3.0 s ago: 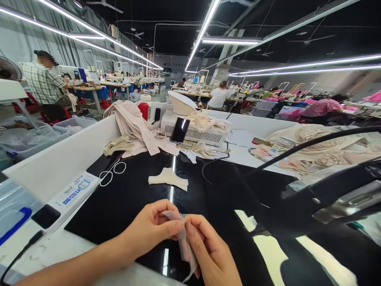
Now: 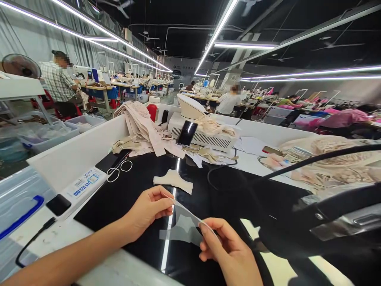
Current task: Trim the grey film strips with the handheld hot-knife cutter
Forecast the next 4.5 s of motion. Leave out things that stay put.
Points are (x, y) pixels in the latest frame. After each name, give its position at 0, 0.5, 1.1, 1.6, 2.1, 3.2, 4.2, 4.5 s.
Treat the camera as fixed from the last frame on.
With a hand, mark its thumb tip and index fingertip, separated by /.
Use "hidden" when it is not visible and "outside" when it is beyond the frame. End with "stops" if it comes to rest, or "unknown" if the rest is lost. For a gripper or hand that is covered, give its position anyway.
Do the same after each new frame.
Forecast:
translucent grey film strip: (188, 218) (187, 230) (193, 233) (185, 242) (188, 231) (184, 232) (186, 225) (187, 225)
left hand: (179, 200)/(171, 201) (185, 220)/(180, 218) (195, 241)/(186, 229) (198, 236)/(184, 239) (183, 228)/(181, 220) (174, 227)/(172, 229) (190, 237)/(189, 241) (194, 244)/(193, 236)
right hand: (200, 221)/(199, 229) (189, 237)/(188, 222) (200, 222)/(193, 223) (217, 239)/(208, 224) (200, 233)/(195, 234) (194, 236)/(189, 231) (198, 231)/(190, 234) (199, 232)/(191, 235)

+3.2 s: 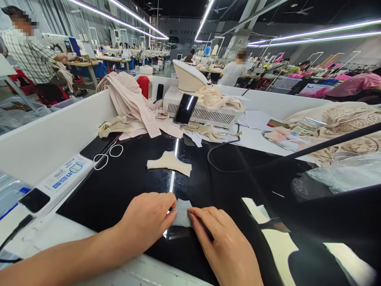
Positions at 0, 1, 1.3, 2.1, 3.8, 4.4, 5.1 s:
black handheld hot-knife cutter: (348, 218) (348, 218) (348, 218) (348, 218) (348, 218) (314, 181) (292, 180)
translucent grey film strip: (182, 213) (184, 208) (185, 207) (184, 205) (197, 231) stops
translucent grey film strip: (182, 217) hidden hidden hidden (197, 231) stops
left hand: (172, 209)/(170, 211) (188, 221)/(187, 223) (192, 228)/(191, 218) (193, 227)/(191, 217) (203, 261)/(194, 236) stops

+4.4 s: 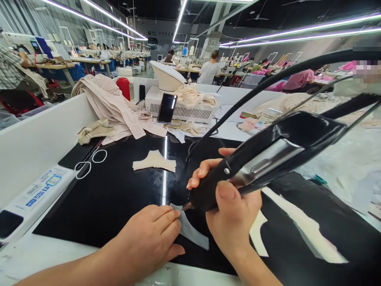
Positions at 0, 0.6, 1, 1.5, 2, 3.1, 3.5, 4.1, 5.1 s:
black handheld hot-knife cutter: (262, 160) (250, 162) (244, 162) (237, 159) (322, 172) (362, 215) (360, 213) (360, 210) (357, 214)
left hand: (190, 247)/(182, 225) (191, 247)/(181, 226) (190, 246)/(182, 226) (189, 246)/(182, 224) (190, 264)/(188, 230) (193, 268)/(194, 232) (206, 277)/(205, 236) (204, 280)/(205, 241) (202, 271)/(205, 236)
right hand: (219, 177)/(222, 156) (211, 171)/(217, 158) (208, 171)/(214, 155) (201, 168)/(208, 153) (251, 188)/(256, 168) (284, 225)/(285, 194) (279, 221)/(283, 192) (282, 216)/(284, 189) (283, 217)/(284, 192)

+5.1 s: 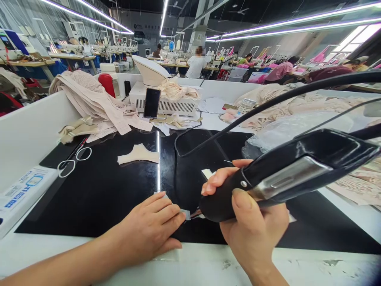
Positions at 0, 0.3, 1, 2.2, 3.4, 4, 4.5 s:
black handheld hot-knife cutter: (287, 175) (276, 166) (180, 158) (207, 152) (197, 168) (185, 178) (217, 157)
translucent grey film strip: (173, 205) (166, 206) (144, 214) (158, 211) (157, 215) (154, 214) (156, 195)
translucent grey film strip: (173, 205) (166, 206) (144, 214) (158, 211) (157, 215) (154, 214) (156, 195)
left hand: (184, 245)/(187, 216) (157, 225)/(164, 203) (128, 208)/(135, 204) (146, 210)/(154, 205) (150, 237)/(165, 201) (150, 236)/(165, 201) (137, 193)/(139, 198)
right hand: (233, 183)/(238, 165) (225, 181)/(233, 153) (143, 178)/(160, 153) (172, 161)/(193, 136) (170, 173)/(185, 151) (158, 190)/(173, 163) (188, 156)/(207, 140)

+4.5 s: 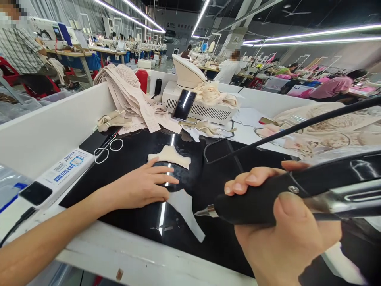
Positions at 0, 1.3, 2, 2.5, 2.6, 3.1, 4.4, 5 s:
black handheld hot-knife cutter: (318, 193) (320, 191) hidden (361, 196) (359, 200) hidden (337, 210) hidden
translucent grey film strip: (182, 203) (182, 210) (183, 212) (190, 214) (193, 215) (185, 217) (190, 212) (189, 213)
translucent grey film strip: (182, 203) (182, 210) (183, 212) (190, 214) (193, 215) (185, 217) (190, 212) (189, 213)
left hand: (163, 195)/(164, 201) (187, 237)/(192, 198) (185, 236)/(190, 199) (183, 217)/(186, 220) (183, 221)/(188, 221) (181, 229)/(191, 220) (174, 238)/(187, 225) (175, 238)/(191, 225)
right hand: (274, 181)/(288, 164) (246, 188)/(261, 172) (261, 209)/(276, 185) (276, 184)/(304, 171) (269, 187)/(294, 172) (257, 204)/(272, 179) (261, 206)/(275, 181) (254, 223)/(263, 192)

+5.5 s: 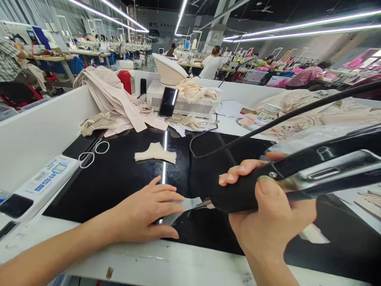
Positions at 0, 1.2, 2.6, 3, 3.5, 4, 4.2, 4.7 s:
black handheld hot-knife cutter: (310, 171) (315, 169) (325, 153) stops
translucent grey film strip: (182, 207) (184, 205) (173, 189) (165, 160) (158, 149) (157, 150) (158, 152) (155, 153)
translucent grey film strip: (182, 207) (184, 205) (173, 189) (165, 160) (158, 149) (157, 150) (158, 152) (155, 153)
left hand: (176, 236)/(185, 214) (171, 234)/(185, 216) (172, 192)/(172, 187) (163, 163)/(158, 169) (151, 149)/(152, 147) (151, 151)/(151, 153) (151, 151)/(152, 154) (195, 204)/(194, 208)
right hand: (250, 170)/(273, 156) (248, 167)/(272, 156) (183, 186)/(181, 193) (178, 163)/(176, 169) (167, 148)/(164, 153) (166, 157)/(162, 156) (171, 196)/(167, 199) (252, 225)/(244, 219)

